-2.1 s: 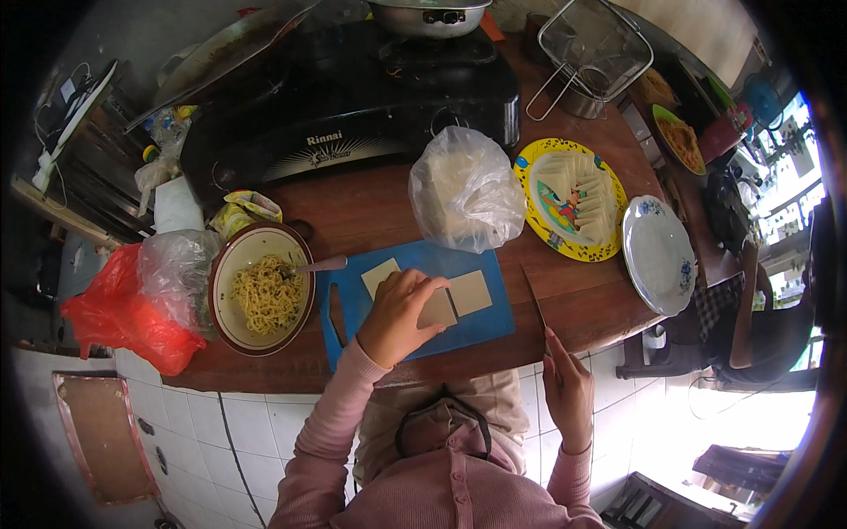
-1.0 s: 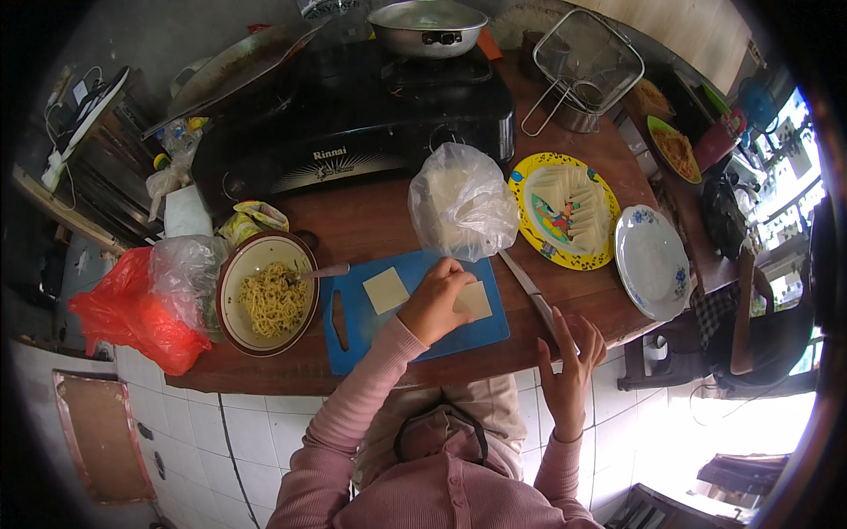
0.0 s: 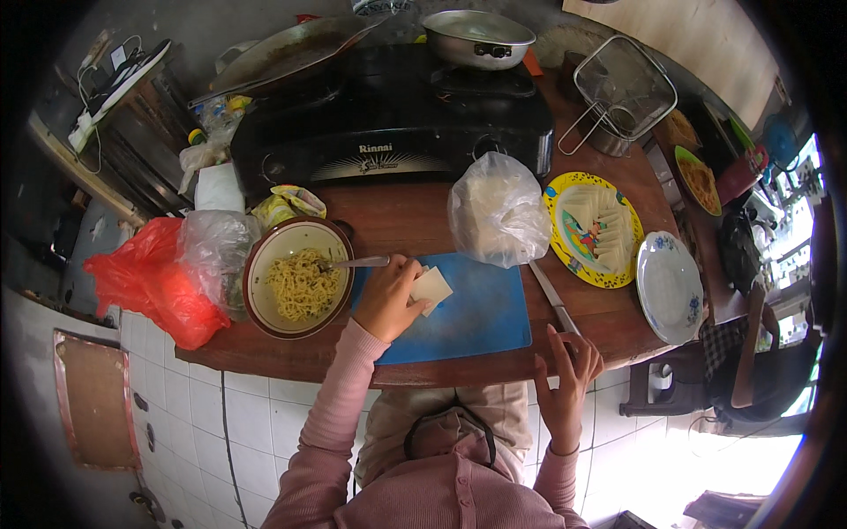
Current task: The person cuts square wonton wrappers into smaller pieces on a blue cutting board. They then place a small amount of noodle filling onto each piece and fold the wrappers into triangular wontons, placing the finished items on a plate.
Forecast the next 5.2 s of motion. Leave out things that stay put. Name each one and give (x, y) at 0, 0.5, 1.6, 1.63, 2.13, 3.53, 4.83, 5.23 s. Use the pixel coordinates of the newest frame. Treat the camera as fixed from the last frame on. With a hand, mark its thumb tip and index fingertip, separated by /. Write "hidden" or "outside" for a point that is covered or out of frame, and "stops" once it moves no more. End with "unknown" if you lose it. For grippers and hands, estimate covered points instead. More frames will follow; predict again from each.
steel kitchen knife: (557, 305) (557, 305) (557, 305) (557, 305) (557, 305) (557, 305) (565, 296) (461, 191)
clear plastic bag of wrappers: (499, 210) (499, 210) (504, 204) (513, 201) (517, 212) (517, 214) (479, 213) (490, 218)
small stack of cut wrapper squares: (430, 288) (428, 291) hidden hidden hidden (522, 206) hidden hidden
single square wonton wrapper: hidden hidden hidden hidden hidden (526, 277) (468, 304) (468, 304)
left hand: (425, 301)/(417, 275) (427, 302)/(419, 280) (551, 239)/(551, 215) (533, 225)/(528, 198) (499, 239)/(488, 239) (448, 240)/(447, 200) (426, 231)/(421, 229) (433, 249)/(407, 230)
right hand: (541, 363)/(551, 330) (525, 363)/(533, 331) (546, 218)/(547, 206) (550, 208)/(553, 200) (561, 222)/(560, 217) (543, 297)/(550, 278) (575, 332)/(582, 298) (470, 208)/(449, 191)

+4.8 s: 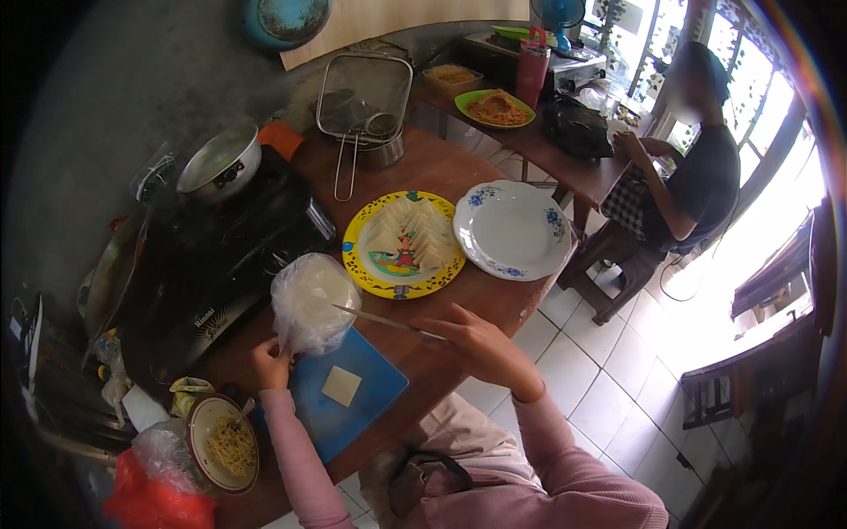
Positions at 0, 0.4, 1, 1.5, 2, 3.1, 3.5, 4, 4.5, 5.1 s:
steel kitchen knife: (404, 327) (287, 299) (290, 309) (274, 321) stops
metal fork: (244, 413) (244, 413) (244, 413) (244, 413) (244, 413) (244, 413) (244, 413) (244, 413) (209, 403) (208, 409)
clear plastic bag of wrappers: (315, 303) (302, 314) stops
single square wonton wrapper: (341, 386) (341, 386) (348, 383) (348, 384) (336, 387) (319, 396) (303, 421) (297, 455) (287, 412) (283, 374)
left hand: (291, 344)/(288, 344) (294, 360)/(271, 358) (364, 389)/(335, 376) (368, 389)/(341, 366) (353, 396)/(329, 372) (324, 425)/(335, 410) (292, 422)/(305, 393) (288, 452)/(302, 432) (286, 411)/(296, 392) (292, 364)/(274, 349)
right hand: (434, 348)/(416, 319) (296, 310)/(274, 309) (336, 282)/(313, 264) (349, 319)/(324, 310) (361, 389)/(340, 362) (351, 388)/(337, 382) (342, 425)/(320, 407) (271, 422)/(232, 382) (220, 385)/(218, 387) (211, 378)/(212, 382)

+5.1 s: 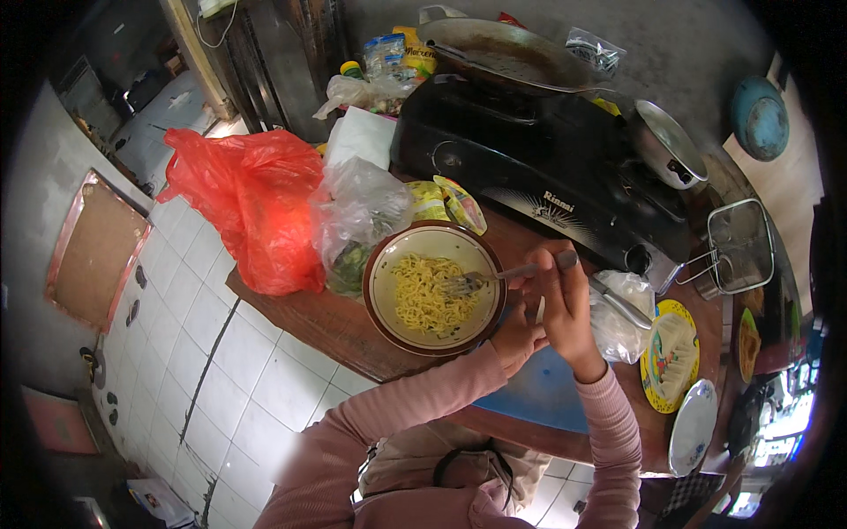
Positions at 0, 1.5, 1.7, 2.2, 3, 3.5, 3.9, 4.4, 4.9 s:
metal fork: (510, 274) (545, 277) (548, 276) (560, 291) (546, 314) (518, 300) (547, 299) (541, 314) (530, 316)
single square wonton wrapper: (539, 312) (445, 367) (410, 334) (443, 310) (446, 312) (449, 305) (442, 305) (449, 307) (455, 311)
small portion of noodle filling: hidden (460, 278) (461, 277) (460, 298) (459, 316) (456, 315) (441, 300) (447, 303) (452, 308)
left hand: (551, 315)/(542, 282) (423, 367)/(443, 356) (390, 338)/(408, 325) (401, 301)/(440, 291) (399, 303)/(441, 291) (404, 298)/(443, 283) (397, 298)/(435, 285) (403, 303)/(442, 289) (408, 304)/(447, 291)
right hand: (543, 260)/(534, 260) (610, 257)/(584, 261) (619, 258)/(590, 262) (635, 268)/(605, 272) (588, 299)/(577, 294) (521, 276)/(530, 273) (592, 275)/(581, 271) (589, 312)/(576, 306) (590, 323)/(570, 317)

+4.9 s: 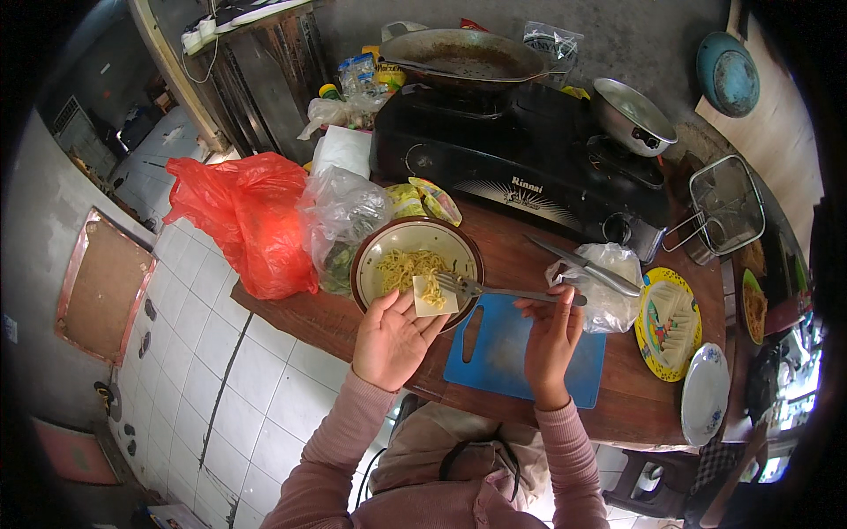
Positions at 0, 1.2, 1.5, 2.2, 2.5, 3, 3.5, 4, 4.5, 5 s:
metal fork: (508, 292) (493, 300) (515, 296) (496, 313) (496, 311) (496, 296) (487, 290) (515, 288) (528, 338) (537, 329)
single square wonton wrapper: (435, 295) (374, 293) (404, 300) (424, 309) (424, 309) (411, 306) (385, 301) (403, 305) (451, 324) (464, 333)
small portion of noodle filling: (433, 292) (372, 292) (401, 298) (420, 309) (420, 309) (410, 307) (384, 301) (401, 305) (448, 324) (460, 330)
left hand: (390, 291)/(428, 278) (328, 296)/(368, 278) (356, 302)/(395, 286) (376, 306)/(415, 293) (376, 306)/(415, 293) (363, 304)/(403, 292) (339, 305)/(378, 289) (371, 317)/(396, 293) (428, 344)/(448, 308) (442, 350)/(466, 311)
right hand: (569, 293)/(551, 291) (527, 298)/(524, 294) (565, 307)/(555, 300) (553, 323)/(540, 317) (559, 314)/(540, 312) (568, 298)/(545, 295) (534, 293)/(521, 291) (570, 299)/(557, 294) (597, 334)/(577, 330) (610, 322)/(589, 320)

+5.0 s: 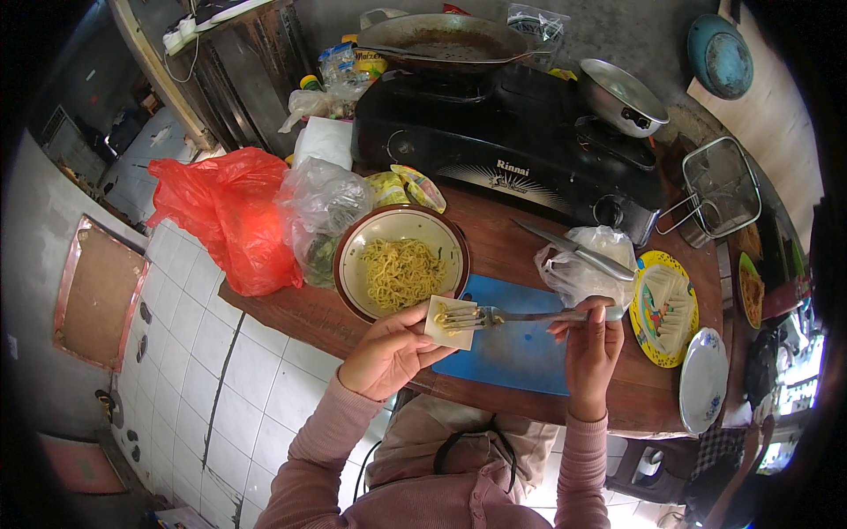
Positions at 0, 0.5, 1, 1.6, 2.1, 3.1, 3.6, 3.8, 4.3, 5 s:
metal fork: (527, 317) (532, 309) (552, 313) (518, 347) (538, 343) (555, 341) (548, 337) (550, 299) (468, 264) (472, 261)
single square wonton wrapper: (450, 323) (462, 333) (463, 334) (460, 313) (458, 316) (467, 355) (461, 344) (454, 347) (454, 350) (549, 355)
small portion of noodle filling: (446, 320) (460, 334) (462, 337) (459, 313) (458, 314) (465, 355) (459, 344) (454, 347) (454, 349) (548, 353)
left hand: (428, 342)/(452, 300) (438, 348)/(464, 307) (438, 348)/(465, 311) (440, 336)/(459, 298) (433, 336)/(458, 297) (434, 362)/(471, 329) (431, 350)/(464, 320) (423, 353)/(455, 322) (424, 358)/(455, 319) (529, 345)/(550, 296)
right hand: (603, 308)/(581, 307) (614, 288)/(583, 290) (632, 285)/(601, 290) (570, 384)/(567, 373) (609, 366)/(596, 356) (631, 336)/(611, 331) (622, 326)/(603, 321) (613, 292)/(599, 289) (486, 261)/(478, 269) (574, 351)/(564, 350)

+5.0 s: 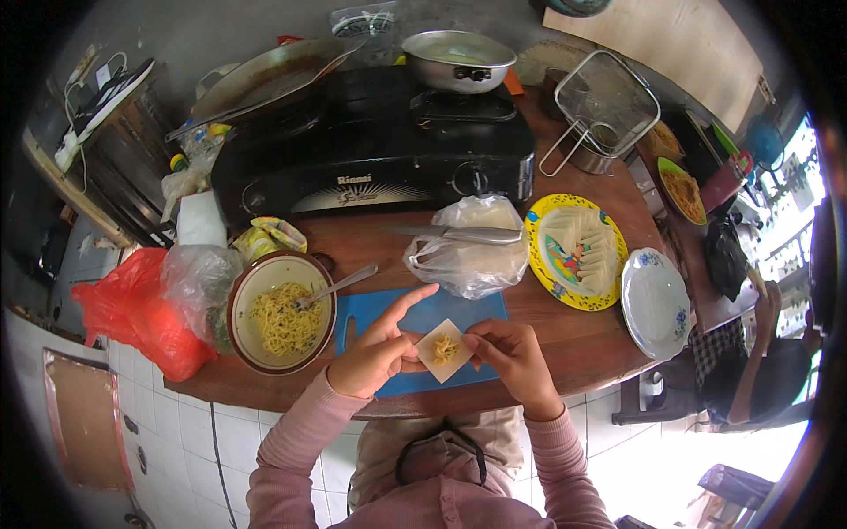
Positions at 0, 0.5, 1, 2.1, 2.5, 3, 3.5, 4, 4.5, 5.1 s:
single square wonton wrapper: (445, 350) (508, 310) (536, 322) (512, 317) (510, 310) (506, 309) (504, 315) (498, 310) (520, 339) (523, 343)
small portion of noodle filling: (443, 349) (510, 308) (539, 320) (513, 317) (512, 309) (507, 308) (504, 312) (500, 307) (522, 337) (525, 341)
left hand: (413, 350)/(428, 291) (479, 301)/(496, 282) (512, 303)/(536, 292) (495, 298)/(517, 295) (484, 288)/(517, 288) (487, 291)/(517, 290) (491, 297)/(515, 293) (485, 292)/(508, 286) (507, 327)/(536, 318) (508, 339)/(538, 311)
right hand: (471, 338)/(463, 339) (531, 316)/(519, 317) (555, 334)/(540, 332) (616, 326)/(636, 309) (611, 330)/(643, 312) (620, 328)/(656, 304) (498, 350)/(527, 297) (484, 374)/(518, 318) (523, 371)/(534, 310) (524, 376)/(536, 319)

